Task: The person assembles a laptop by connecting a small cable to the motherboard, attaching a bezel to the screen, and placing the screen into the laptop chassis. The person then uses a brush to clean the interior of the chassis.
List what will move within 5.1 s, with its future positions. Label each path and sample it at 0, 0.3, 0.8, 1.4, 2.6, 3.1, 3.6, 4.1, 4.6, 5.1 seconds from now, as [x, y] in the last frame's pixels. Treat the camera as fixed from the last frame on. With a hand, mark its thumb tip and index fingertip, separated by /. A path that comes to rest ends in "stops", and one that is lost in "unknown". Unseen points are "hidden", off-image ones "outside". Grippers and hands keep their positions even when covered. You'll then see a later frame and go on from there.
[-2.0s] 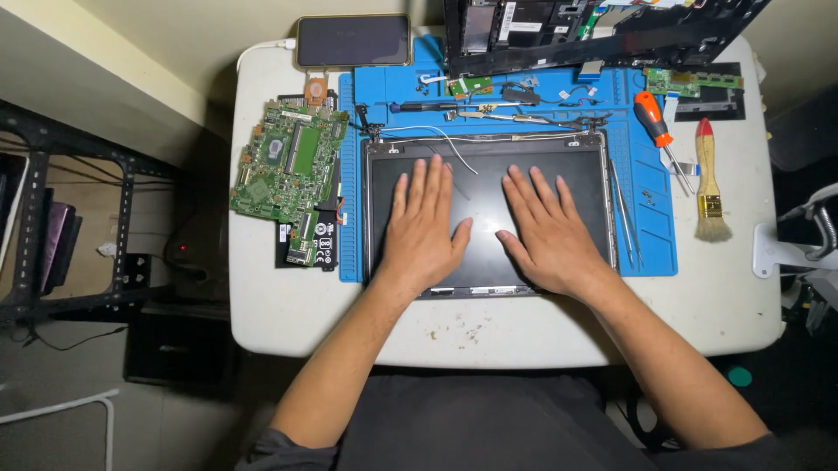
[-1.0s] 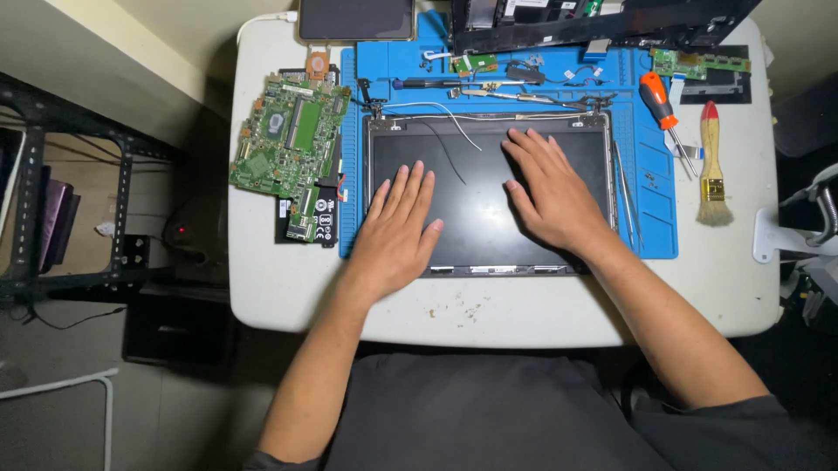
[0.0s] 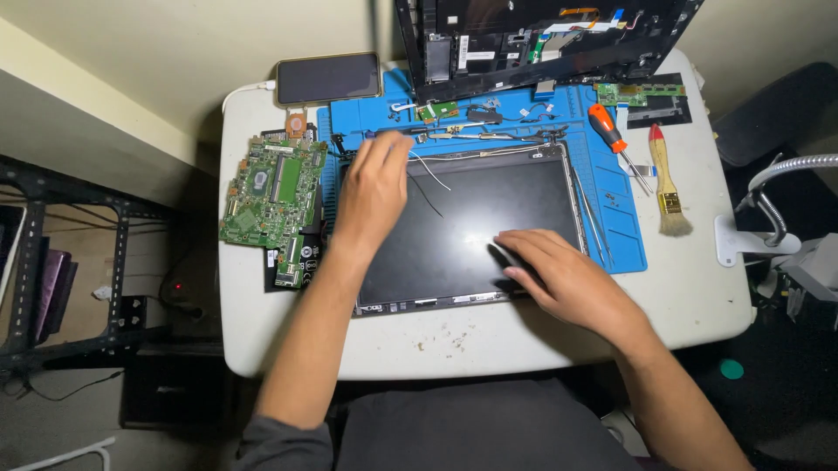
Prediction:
black precision screwdriver with blue cap: [419, 131] [419, 131] [434, 120] [433, 117] [429, 121] [430, 120] [425, 115] [416, 116] [413, 119] [410, 120]
left hand: [401, 158]/[414, 143] [403, 134]/[411, 129] [408, 123]/[415, 115] [407, 129]/[420, 122] [409, 141]/[416, 134] [415, 139]/[417, 137] [408, 133]/[412, 129] [403, 132]/[409, 128] stops
right hand: [510, 273]/[499, 244] [479, 232]/[473, 205] [465, 136]/[465, 125] [470, 132]/[461, 135] [461, 126]/[462, 123] [461, 124]/[461, 124] [463, 118]/[464, 116] [463, 122]/[460, 115] stops

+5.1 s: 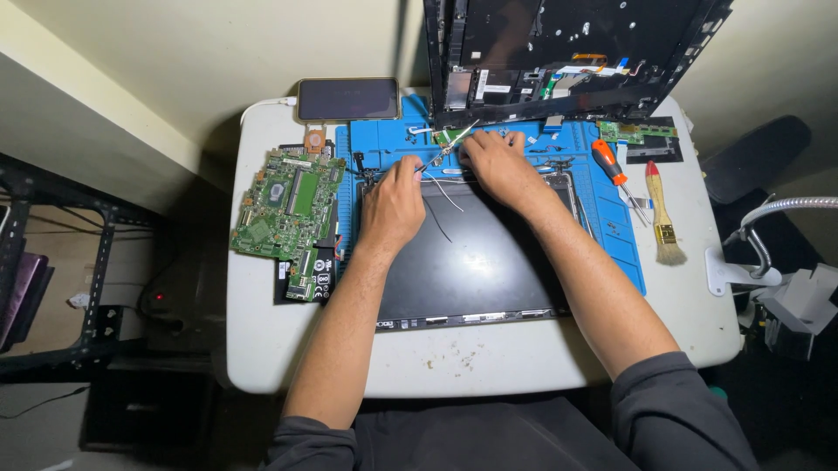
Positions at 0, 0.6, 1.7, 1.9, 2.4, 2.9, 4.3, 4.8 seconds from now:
black precision screwdriver with blue cap: [431, 162] [430, 161] [431, 157] [435, 156] [429, 158] [465, 190] [487, 212] [499, 216]
left hand: [413, 172]/[419, 166] [416, 174]/[420, 167] [415, 172]/[418, 165] [419, 171]/[422, 164] [416, 171]/[419, 162] [454, 200]/[445, 161] [465, 197]/[457, 197] [481, 203]/[471, 204]
right hand: [466, 163]/[469, 153] [460, 147]/[463, 147] [500, 159]/[507, 167] [497, 157]/[493, 161] [496, 147]/[493, 149] [651, 225]/[653, 213] [575, 248]/[573, 244] [573, 246]/[569, 242]

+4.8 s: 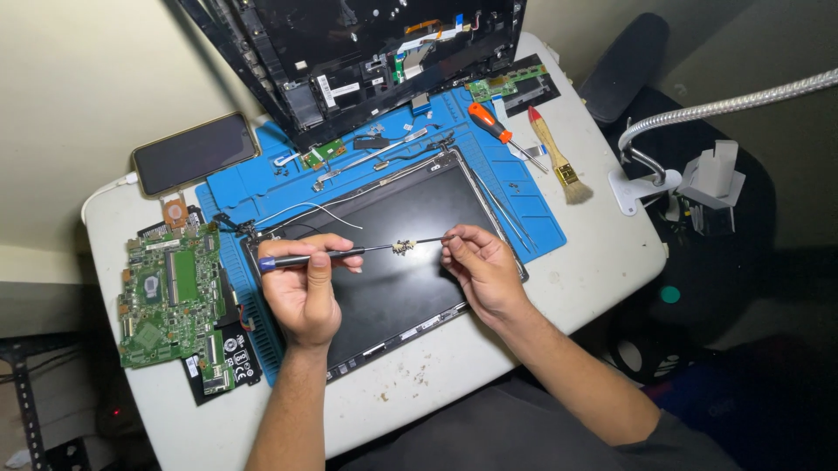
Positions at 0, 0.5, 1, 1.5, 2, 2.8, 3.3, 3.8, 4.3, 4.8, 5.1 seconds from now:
black precision screwdriver with blue cap: [343, 254] [341, 248] [377, 132] [399, 111] [402, 114] [416, 112] [419, 115] [414, 128] [415, 125] [409, 120] [410, 120]
left hand: [315, 250]/[309, 252] [319, 245]/[310, 248] [387, 120]/[372, 121] [412, 110]/[393, 117] [416, 116]/[396, 119] [435, 114]/[418, 107] [437, 118]/[432, 87] [402, 107]/[426, 72] [420, 112]/[430, 67] [425, 105]/[420, 74] [418, 111]/[422, 75]
right hand: [453, 237]/[450, 233] [445, 227]/[440, 219] [418, 165]/[410, 153] [414, 162]/[411, 157] [414, 165]/[411, 160] [407, 167]/[419, 162] [412, 168]/[428, 153] [412, 167]/[413, 148] [401, 183]/[421, 143] [411, 139]/[407, 135] [409, 133]/[405, 126]

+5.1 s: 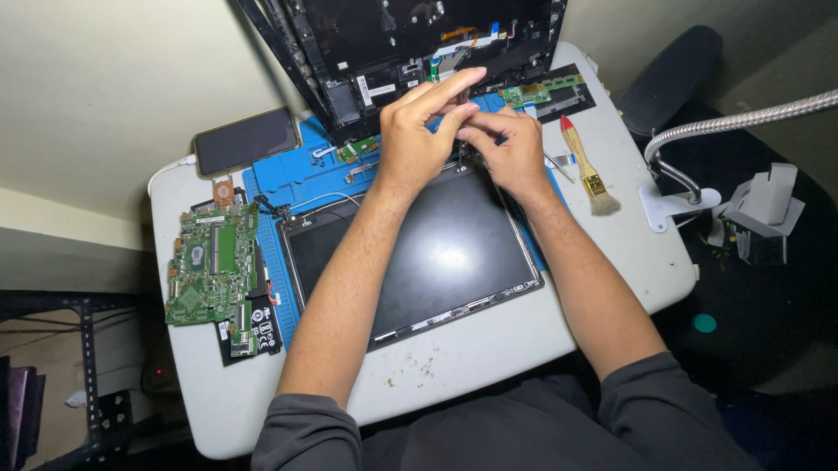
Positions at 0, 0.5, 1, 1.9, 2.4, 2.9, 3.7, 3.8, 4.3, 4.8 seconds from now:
black precision screwdriver with blue cap: [462, 115] [459, 112] [394, 161] [309, 253] [307, 254] [291, 251] [268, 246] [277, 249] [312, 257] [316, 256]
left hand: [470, 107]/[477, 72] [470, 120]/[473, 72] [388, 148]/[356, 111] [286, 243]/[232, 227] [283, 243]/[230, 227] [268, 241]/[214, 227] [241, 240]/[184, 230] [245, 245]/[191, 239] [290, 258]/[233, 254] [297, 258]/[241, 252]
right hand: [459, 129]/[456, 122] [469, 141]/[471, 104] [561, 199]/[560, 192] [560, 196]/[563, 195] [557, 196]/[560, 194] [488, 217]/[487, 222] [412, 236]/[410, 231] [423, 234]/[421, 226] stops

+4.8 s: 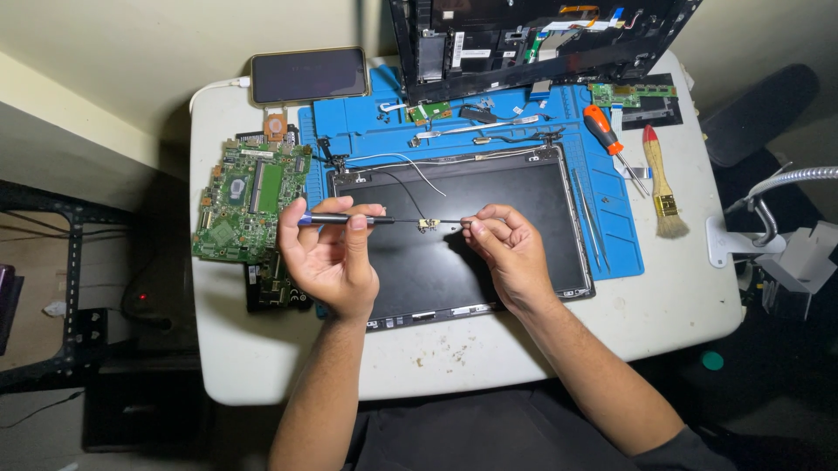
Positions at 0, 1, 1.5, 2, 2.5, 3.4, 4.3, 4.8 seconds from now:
black precision screwdriver with blue cap: [375, 221] [373, 214] [366, 218] [368, 218] [368, 216] [278, 173] [312, 153] [317, 147]
left hand: [354, 218]/[297, 200] [353, 204]/[288, 185] [343, 208]/[275, 189] [344, 209]/[280, 189] [343, 208]/[282, 187] [261, 158]/[210, 129] [304, 137]/[280, 103] [334, 133]/[311, 108]
right hand: [475, 223]/[480, 215] [471, 228]/[485, 220] [467, 235]/[501, 220] [467, 234]/[501, 219] [466, 235]/[499, 217] [447, 260]/[468, 222] [442, 269]/[469, 221] [447, 270]/[469, 225]

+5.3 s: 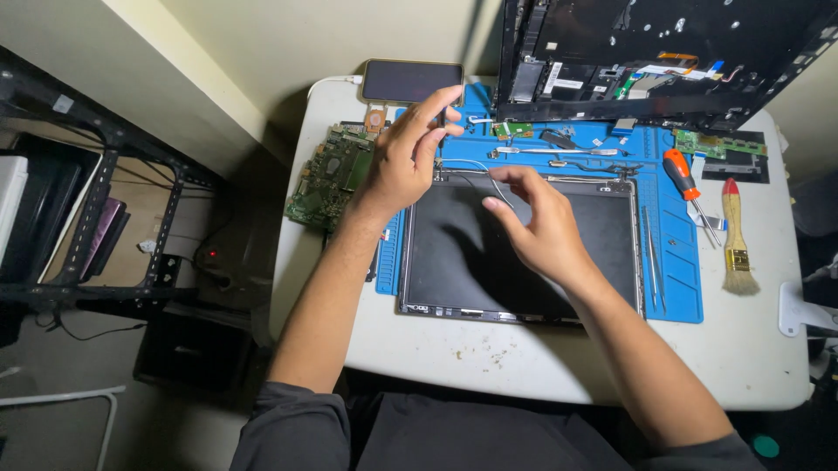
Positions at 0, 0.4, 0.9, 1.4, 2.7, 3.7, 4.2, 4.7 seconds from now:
black precision screwdriver with blue cap: [433, 135] [438, 130] [449, 119] [440, 130] [441, 135] [393, 199] [402, 246] [422, 259]
left hand: [434, 125]/[455, 95] [445, 120]/[453, 91] [459, 122]/[442, 88] [455, 120]/[447, 97] [445, 126]/[446, 103] [390, 196]/[330, 173] [384, 242]/[300, 239] [408, 258]/[318, 256]
right hand: [489, 201]/[493, 177] [438, 135]/[435, 125] [437, 133]/[470, 148] [431, 134]/[431, 135] [430, 141]/[445, 144] [512, 243]/[514, 238] [551, 243]/[546, 243] [540, 256]/[531, 259]

